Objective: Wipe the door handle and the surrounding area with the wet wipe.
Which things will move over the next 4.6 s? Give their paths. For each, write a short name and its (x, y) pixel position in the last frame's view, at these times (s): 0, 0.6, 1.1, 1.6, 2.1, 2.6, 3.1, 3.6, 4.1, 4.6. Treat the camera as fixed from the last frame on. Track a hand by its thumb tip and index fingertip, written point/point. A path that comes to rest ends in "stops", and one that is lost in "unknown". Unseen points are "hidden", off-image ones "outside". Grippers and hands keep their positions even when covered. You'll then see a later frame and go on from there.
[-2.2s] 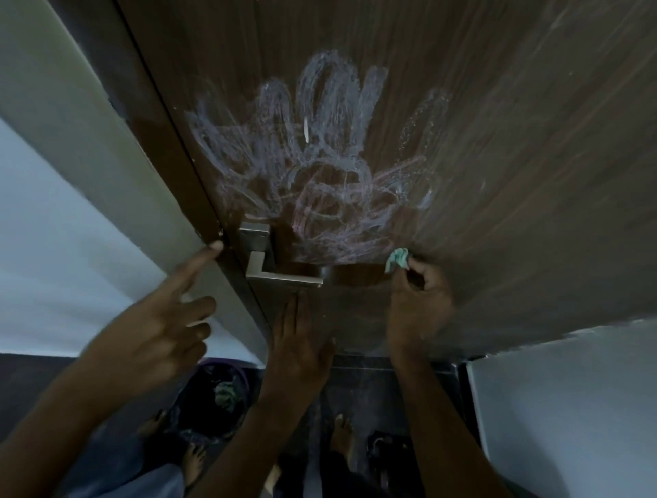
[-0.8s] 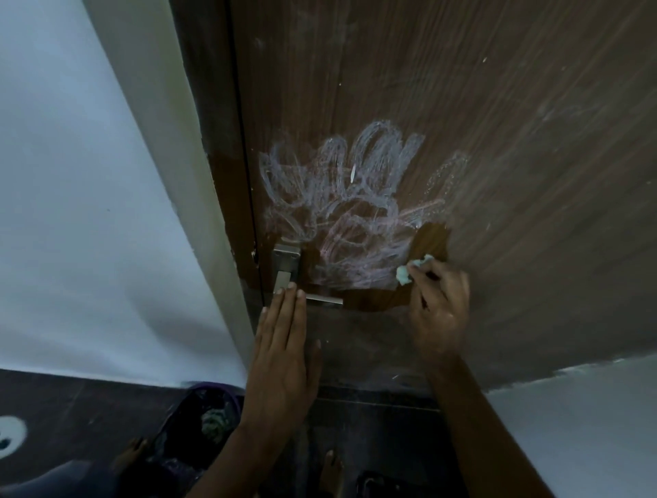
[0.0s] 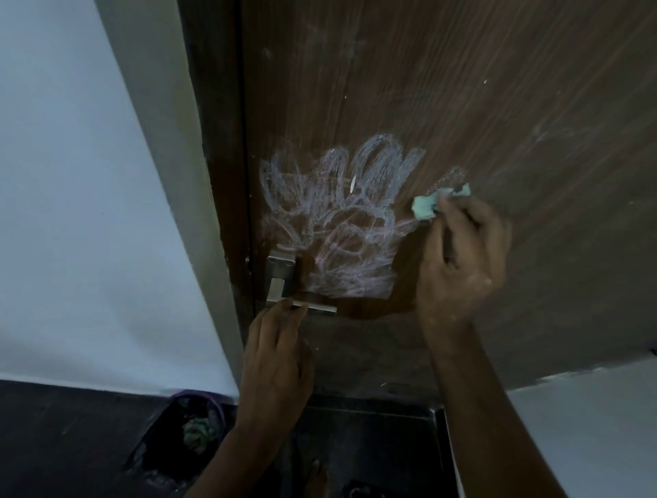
crumpled light green wet wipe: (433, 203) (405, 218) (383, 255) (379, 300) (366, 279) (355, 262) (340, 296) (308, 277) (311, 279) (311, 284)
left hand: (304, 349)/(301, 308) (309, 345)/(302, 310) (308, 342)/(297, 306) (297, 340)/(289, 304) (302, 338)/(291, 306) (300, 341)/(290, 302) (295, 336)/(289, 304) (291, 336)/(293, 302) (287, 336)/(287, 303) (287, 330)/(289, 298)
right hand: (447, 212)/(451, 195) (422, 224)/(426, 211) (395, 257)/(398, 247) (385, 301)/(386, 295) (375, 280)/(375, 278) (368, 262)/(369, 260) (347, 302)/(348, 294) (297, 285)/(312, 288) (302, 283)/(319, 282) (301, 290)/(315, 294)

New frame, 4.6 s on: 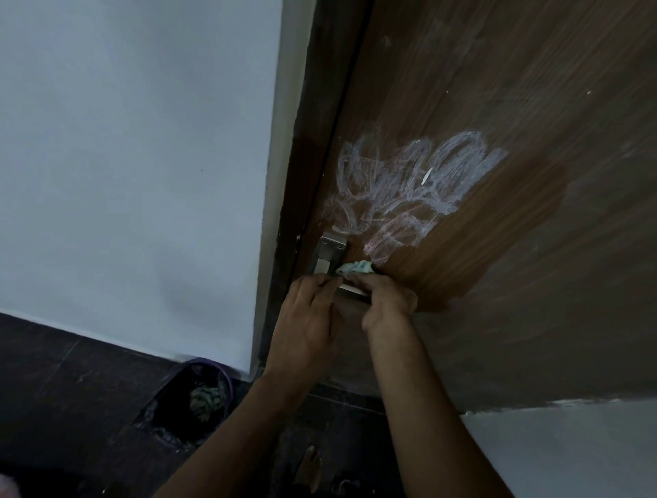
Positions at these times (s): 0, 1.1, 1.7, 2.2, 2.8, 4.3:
crumpled light green wet wipe: (355, 269) (361, 253) (310, 228) (333, 175) (325, 215) (377, 133)
left hand: (330, 308)/(335, 278) (344, 289)/(341, 260) (320, 274)/(305, 241) (302, 283)/(286, 230) (317, 270)/(301, 217) (327, 244)/(319, 186)
right hand: (345, 273)/(357, 279) (372, 255)/(370, 259) (324, 234)/(323, 221) (351, 180)/(349, 168) (334, 230)/(337, 212) (379, 148)/(379, 133)

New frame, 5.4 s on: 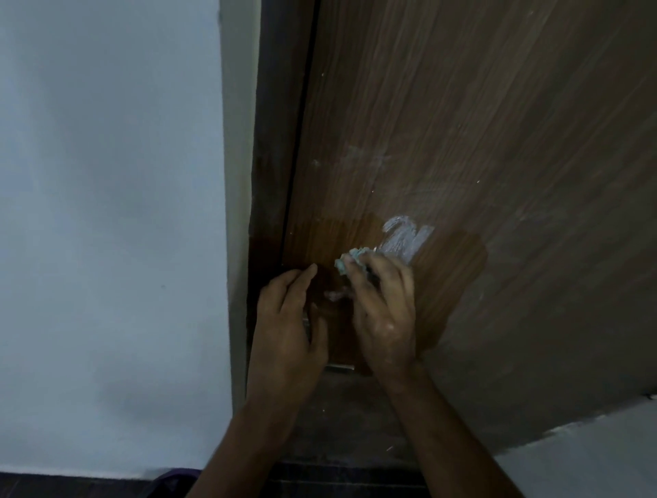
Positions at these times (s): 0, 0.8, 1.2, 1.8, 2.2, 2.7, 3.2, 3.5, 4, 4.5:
crumpled light green wet wipe: (352, 259) (419, 207) (391, 257) (382, 289) (378, 315) (367, 312) (365, 300) (346, 305) (337, 289) (336, 276)
left hand: (314, 313)/(310, 265) (337, 296)/(336, 252) (333, 307)/(335, 262) (322, 315)/(331, 279) (320, 309)/(327, 274) (324, 313)/(330, 280) (318, 317)/(324, 284) (314, 326)/(320, 294) (305, 325)/(310, 294) (293, 329)/(300, 301)
right hand: (356, 272)/(354, 254) (420, 221)/(428, 205) (393, 270)/(397, 256) (393, 294)/(392, 284) (384, 320)/(383, 311) (373, 322)/(372, 309) (370, 308)/(369, 298) (353, 312)/(352, 302) (341, 299)/(341, 286) (340, 288)/(339, 273)

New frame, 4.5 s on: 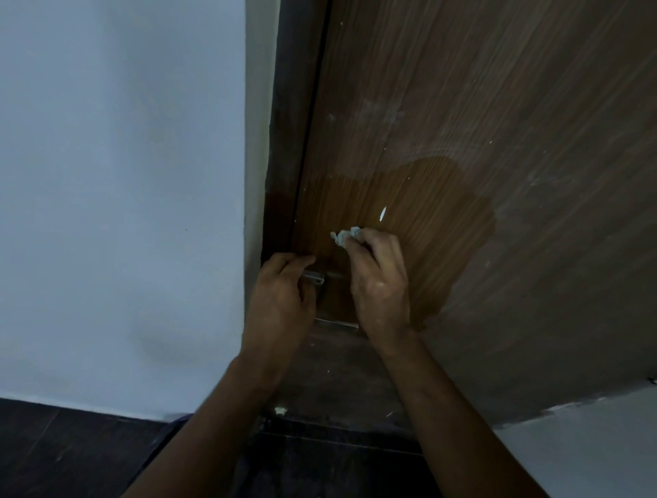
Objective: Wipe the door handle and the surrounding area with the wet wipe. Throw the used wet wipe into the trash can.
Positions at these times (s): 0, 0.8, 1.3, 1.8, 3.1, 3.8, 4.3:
crumpled light green wet wipe: (347, 236) (379, 161) (290, 185) (391, 193) (348, 275) (247, 438) (158, 468)
left hand: (303, 282)/(311, 257) (311, 255)/(296, 199) (312, 257)/(293, 215) (302, 267)/(293, 218) (286, 333)/(288, 293) (194, 473)/(197, 440) outside
right hand: (350, 247)/(350, 233) (384, 174)/(388, 158) (302, 201)/(298, 187) (398, 202)/(402, 195) (352, 282)/(355, 276) (243, 437)/(246, 420) (166, 465)/(166, 467)

